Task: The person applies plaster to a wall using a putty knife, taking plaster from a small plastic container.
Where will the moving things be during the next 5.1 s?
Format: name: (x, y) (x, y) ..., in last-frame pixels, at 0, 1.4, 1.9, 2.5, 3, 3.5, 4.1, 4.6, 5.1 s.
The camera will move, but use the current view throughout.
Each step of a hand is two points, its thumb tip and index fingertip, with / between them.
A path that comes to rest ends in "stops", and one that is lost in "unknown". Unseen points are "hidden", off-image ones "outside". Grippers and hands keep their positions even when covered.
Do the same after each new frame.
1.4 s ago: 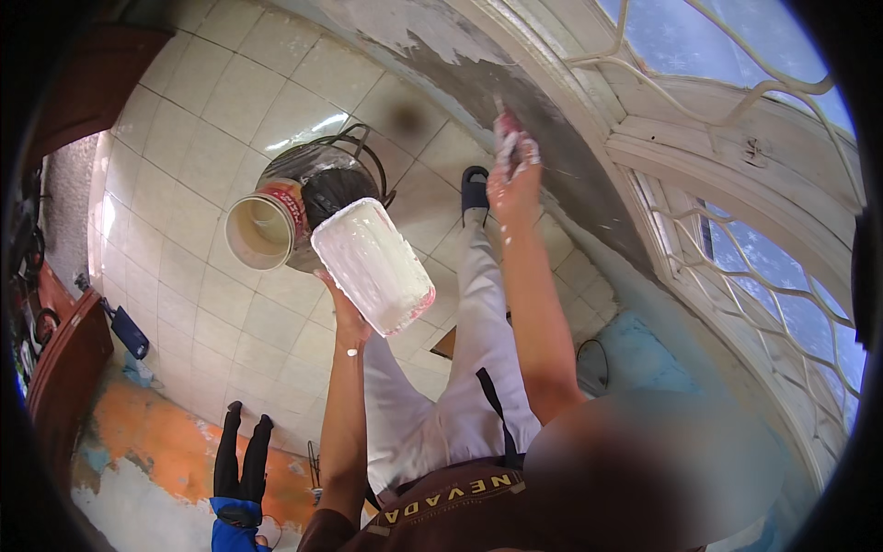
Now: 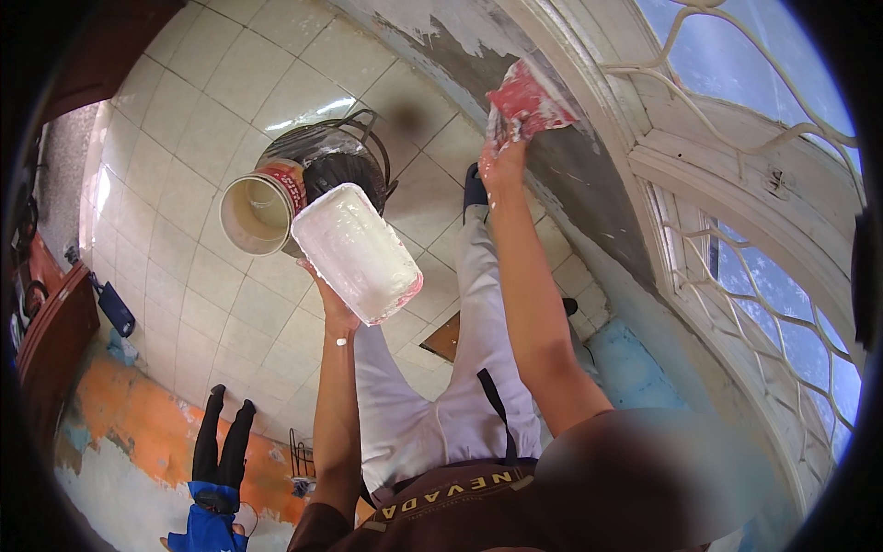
white rectangular plastic plaster container: hidden (388, 242) (395, 213) (395, 210) (373, 207) (406, 214) (389, 227) (387, 231) (390, 223)
red putty knife: (527, 105) (562, 183) (478, 240) (448, 234) (543, 190) (602, 142) (559, 144) (550, 139) (609, 175)
right hand: (517, 119)/(514, 109) (565, 224)/(567, 207) (503, 252)/(509, 236) (468, 239)/(469, 225) (562, 208)/(553, 200) (624, 160)/(608, 138) (554, 169)/(550, 155) (543, 156)/(540, 146) (615, 191)/(611, 177)

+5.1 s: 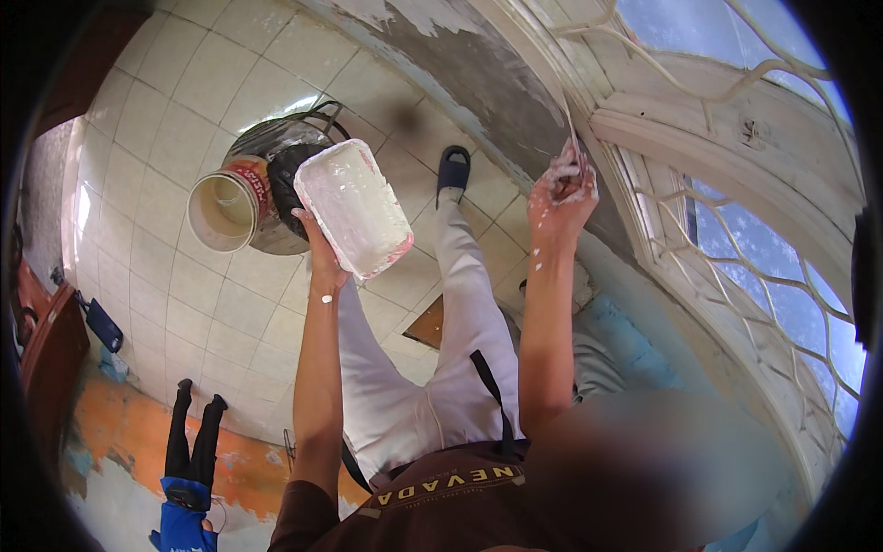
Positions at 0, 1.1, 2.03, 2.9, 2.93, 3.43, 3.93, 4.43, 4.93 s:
white rectangular plastic plaster container: (353, 208) (349, 222) (336, 236) (331, 237) (329, 236) (351, 225) (351, 226) (333, 236) (325, 235)
red putty knife: (575, 145) (518, 103) (540, 84) (504, 102) (497, 110) (525, 106) (579, 133) (535, 71) (475, 79)
left hand: (295, 213)/(332, 192) (289, 228)/(328, 201) (282, 248)/(317, 217) (274, 249)/(310, 218) (275, 248)/(311, 217) (295, 236)/(333, 208) (291, 233)/(330, 203) (273, 250)/(312, 218) (267, 251)/(305, 219)
right hand: (583, 161)/(577, 147) (515, 93)/(521, 100) (559, 107)/(540, 87) (527, 117)/(512, 97) (523, 127)/(509, 110) (541, 118)/(534, 108) (600, 149)/(588, 135) (559, 88)/(545, 74) (505, 81)/(491, 75)

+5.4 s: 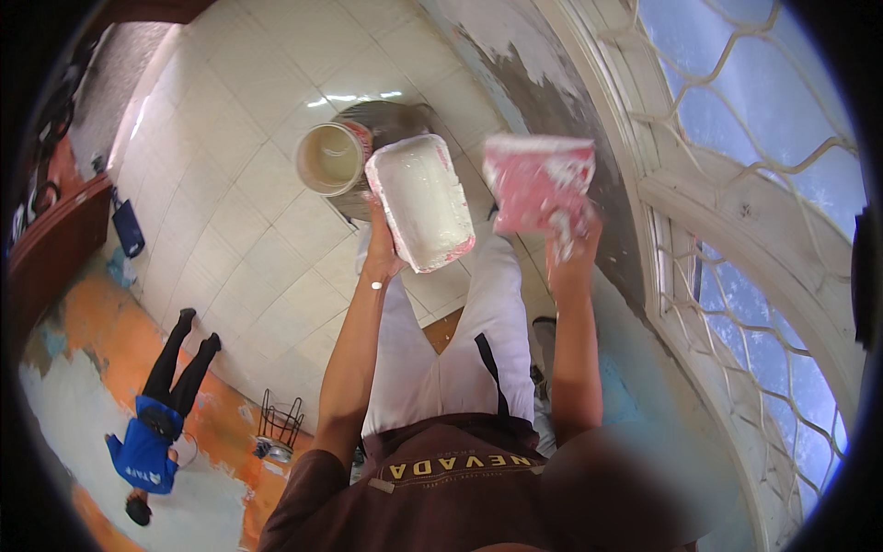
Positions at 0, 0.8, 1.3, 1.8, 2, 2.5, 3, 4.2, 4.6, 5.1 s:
white rectangular plastic plaster container: (421, 203) (496, 249) (554, 283) (479, 305) (481, 325) (480, 342) (526, 341) (578, 332) (572, 332) (568, 316)
red putty knife: (538, 184) (602, 421) (640, 416) (510, 458) (597, 438) (535, 448) (614, 452) (663, 430) (658, 396) (603, 382)
left hand: (370, 196)/(409, 182) (371, 261)/(507, 192) (456, 295)/(570, 216) (350, 327)/(500, 224) (349, 339)/(496, 237) (344, 364)/(493, 260) (438, 336)/(563, 274) (544, 317)/(626, 269) (511, 327)/(605, 270) (502, 318)/(594, 267)
right hand: (564, 210)/(565, 193) (612, 436)/(637, 412) (623, 436)/(660, 408) (530, 474)/(553, 446) (570, 460)/(600, 429) (541, 462)/(564, 439) (610, 468)/(639, 436) (645, 449)/(668, 422) (634, 426)/(652, 401) (596, 410)/(623, 375)

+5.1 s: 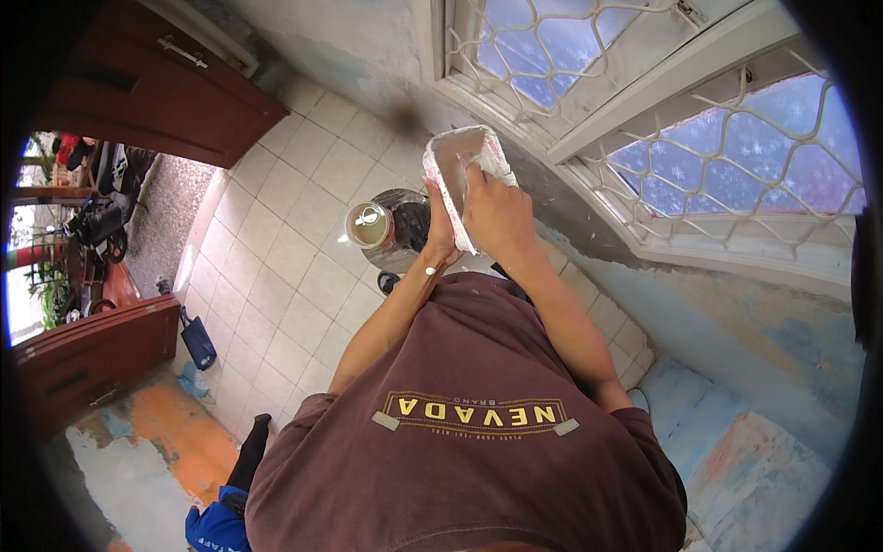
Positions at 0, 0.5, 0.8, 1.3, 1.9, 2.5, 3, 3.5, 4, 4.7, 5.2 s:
white rectangular plastic plaster container: (464, 184) (455, 184) (453, 192) (441, 189) (435, 193) (435, 193) (400, 201) (419, 245) (451, 237) (438, 240) (448, 241)
red putty knife: (464, 174) (448, 178) (451, 181) (449, 186) (456, 184) (485, 189) (493, 203) (527, 193) (548, 174) (547, 176) (526, 170)
left hand: (424, 180)/(468, 165) (415, 182)/(456, 164) (411, 185)/(450, 167) (402, 185)/(441, 168) (391, 185)/(438, 162) (386, 190)/(435, 169) (358, 203)/(389, 186) (382, 242)/(403, 233) (416, 236)/(435, 228) (405, 237)/(422, 231) (414, 239)/(434, 232)
right hand: (477, 191)/(477, 173) (460, 194)/(462, 178) (461, 197)/(464, 180) (463, 199)/(467, 189) (467, 198)/(472, 185) (507, 182)/(499, 176) (516, 212)/(512, 198) (533, 200)/(530, 198) (558, 179)/(550, 171) (558, 179)/(550, 171) (534, 173)/(528, 168)

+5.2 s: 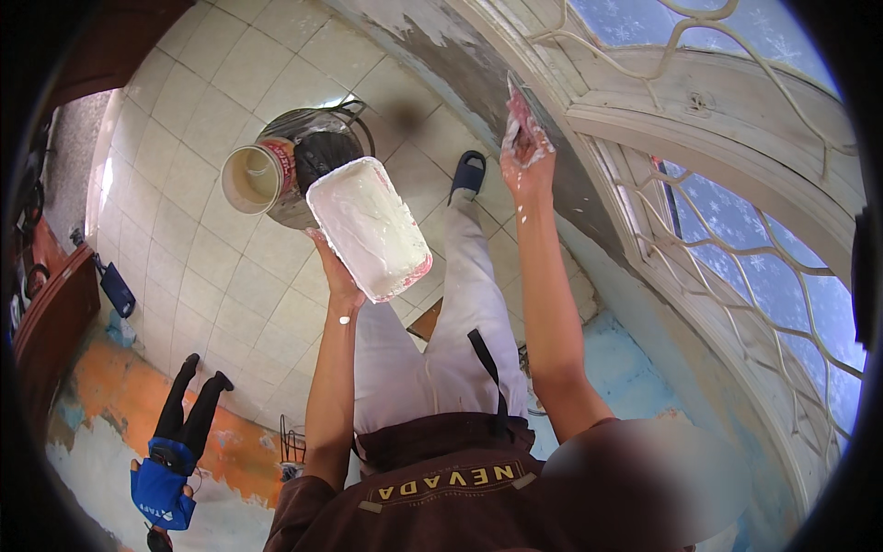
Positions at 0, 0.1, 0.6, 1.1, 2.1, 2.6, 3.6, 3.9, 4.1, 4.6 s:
white rectangular plastic plaster container: (368, 229) (366, 230) (354, 234) (359, 232) (365, 225) (365, 220) (367, 211) (335, 218) (342, 223) (400, 248)
red putty knife: (521, 117) (527, 114) (557, 165) (575, 154) (524, 152) (555, 154) (543, 164) (546, 172) (564, 159) (566, 116)
right hand: (534, 128)/(527, 115) (540, 122)/(531, 107) (560, 188)/(557, 175) (591, 173)/(583, 160) (532, 159)/(534, 149) (569, 170)/(560, 160) (547, 181)/(553, 177) (561, 190)/(565, 192) (571, 167)/(583, 171) (570, 122)/(583, 117)

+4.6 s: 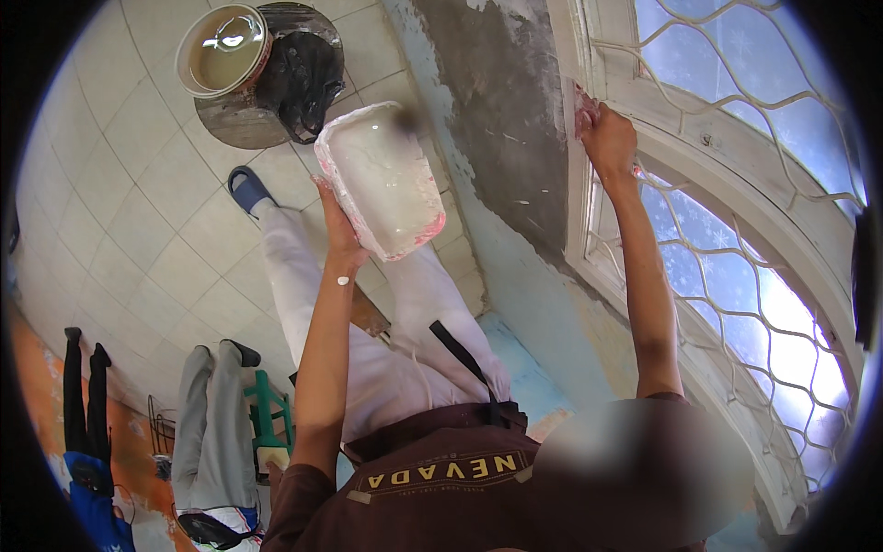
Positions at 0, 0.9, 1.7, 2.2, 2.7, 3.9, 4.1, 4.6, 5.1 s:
white rectangular plastic plaster container: (381, 181) (369, 176) (385, 174) (395, 172) (378, 181) (351, 177) (355, 174) (371, 178) hidden
red putty knife: (584, 110) (531, 145) (527, 106) (546, 133) (531, 71) (514, 125) (527, 139) (550, 126) (541, 124)
right hand: (587, 117)/(597, 117) (549, 150)/(542, 141) (538, 117)/(531, 104) (556, 147)/(554, 129) (527, 78)/(537, 77) (513, 134)/(510, 129) (523, 151)/(519, 148) (552, 137)/(547, 134) (542, 138)/(542, 132)

